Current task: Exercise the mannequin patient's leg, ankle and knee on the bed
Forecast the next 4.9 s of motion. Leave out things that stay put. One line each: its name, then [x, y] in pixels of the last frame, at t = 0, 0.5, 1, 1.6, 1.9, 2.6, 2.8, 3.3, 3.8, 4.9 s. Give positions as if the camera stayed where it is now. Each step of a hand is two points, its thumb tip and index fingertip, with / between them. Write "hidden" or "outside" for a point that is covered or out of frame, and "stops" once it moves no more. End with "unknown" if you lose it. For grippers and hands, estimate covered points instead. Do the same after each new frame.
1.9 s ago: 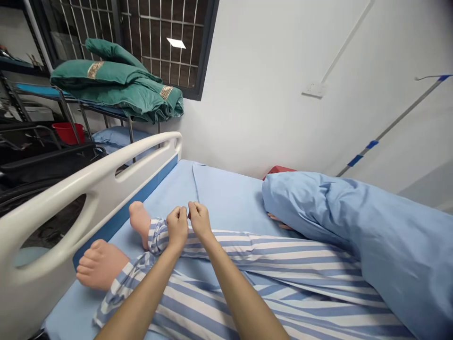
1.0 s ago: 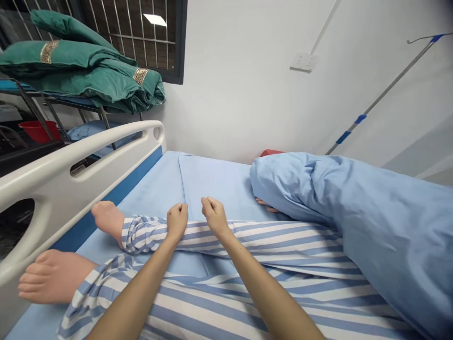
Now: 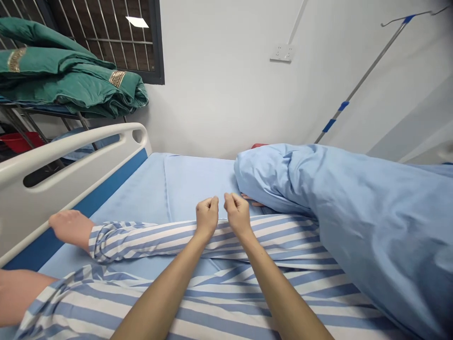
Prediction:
left hand: [215, 198]/[213, 212] [191, 209]/[190, 222] [104, 244]/[103, 260] [92, 288]/[103, 288] [83, 277]/[93, 284] [107, 279]/[108, 296] [111, 281]/[106, 302] [146, 296]/[139, 319] [181, 299]/[169, 324] [278, 329]/outside
right hand: [225, 196]/[228, 210] [220, 207]/[221, 218] [216, 211]/[218, 220] [70, 308]/[84, 330] [78, 288]/[81, 309] [107, 283]/[109, 306] [113, 295]/[117, 321] [154, 307]/[157, 337] [194, 308]/[196, 337] outside

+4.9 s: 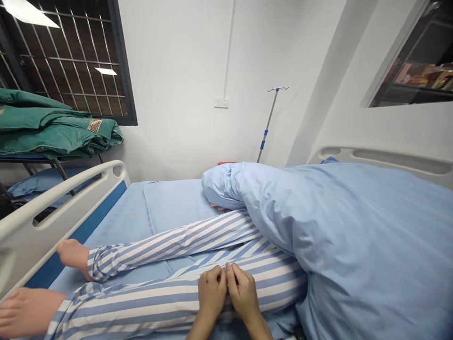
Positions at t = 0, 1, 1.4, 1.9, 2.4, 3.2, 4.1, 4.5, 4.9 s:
left hand: [223, 267]/[222, 282] [123, 279]/[125, 286] [116, 281]/[122, 280] [121, 270]/[123, 284] [138, 268]/[139, 282] [174, 258]/[171, 274] [212, 258]/[211, 274] [227, 264]/[228, 279] [207, 270]/[205, 286]
right hand: [227, 266]/[227, 279] [197, 271]/[200, 284] [111, 279]/[111, 296] [124, 269]/[122, 287] [143, 267]/[142, 285] [180, 262]/[180, 280] [223, 258]/[222, 274] [232, 257]/[230, 270] [229, 260]/[228, 270]

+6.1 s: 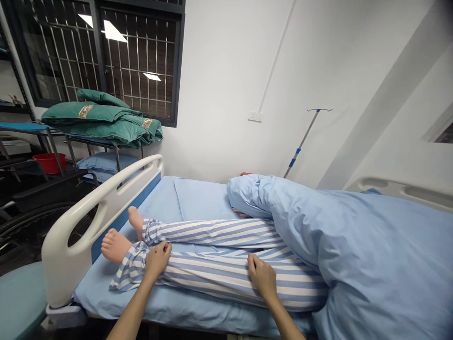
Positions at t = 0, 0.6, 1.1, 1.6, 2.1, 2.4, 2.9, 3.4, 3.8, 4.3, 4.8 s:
left hand: [169, 245]/[167, 253] [168, 246]/[167, 255] [167, 246]/[168, 253] [165, 240]/[166, 249] [169, 237]/[168, 248] [174, 238]/[172, 249] [191, 240]/[185, 253] [224, 244]/[221, 256] [239, 249]/[236, 260] [247, 255]/[248, 266] [196, 246]/[196, 258]
right hand: [250, 256]/[251, 264] [246, 257]/[252, 269] [191, 242]/[196, 254] [167, 240]/[166, 251] [172, 235]/[172, 246] [177, 235]/[179, 248] [208, 239]/[210, 253] [228, 246]/[228, 258] [246, 249]/[246, 262] [259, 258]/[256, 268] [253, 257]/[251, 267]

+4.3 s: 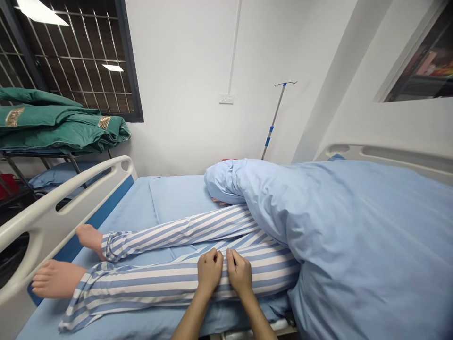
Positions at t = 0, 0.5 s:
left hand: [218, 252]/[219, 264] [159, 257]/[160, 270]

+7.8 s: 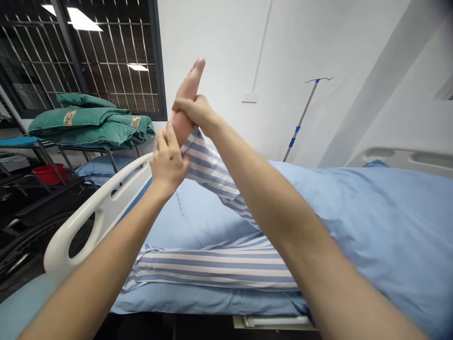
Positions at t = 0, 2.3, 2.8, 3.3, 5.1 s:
mannequin leg in striped pajamas: [226, 185] [207, 225] stops
mannequin leg in striped pajamas: [212, 268] [208, 261] [239, 199] [250, 223] [239, 205]
left hand: [184, 154]/[173, 124] [106, 249]/[122, 244] [195, 126]/[176, 95] [144, 172]/[140, 151] [196, 132]/[167, 108]
right hand: [179, 100]/[179, 111] [108, 257]/[125, 232] [165, 88]/[180, 97] [129, 136]/[160, 123] [170, 77]/[191, 87]

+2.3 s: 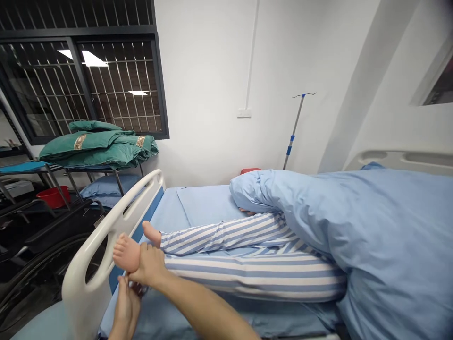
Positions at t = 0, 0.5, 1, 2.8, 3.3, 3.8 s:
mannequin leg in striped pajamas: [230, 275] [256, 209] [271, 230] [256, 215] [237, 272] [230, 289]
left hand: [124, 271]/[138, 264] [221, 152]/[201, 128] [178, 191]/[168, 172] [219, 155]/[190, 136] [155, 262]/[142, 248] [153, 298]/[146, 293]
right hand: [126, 279]/[140, 251] [191, 122]/[197, 125] [158, 160]/[180, 147] [194, 114]/[205, 117] [128, 253]/[143, 227] [128, 303]/[137, 272]

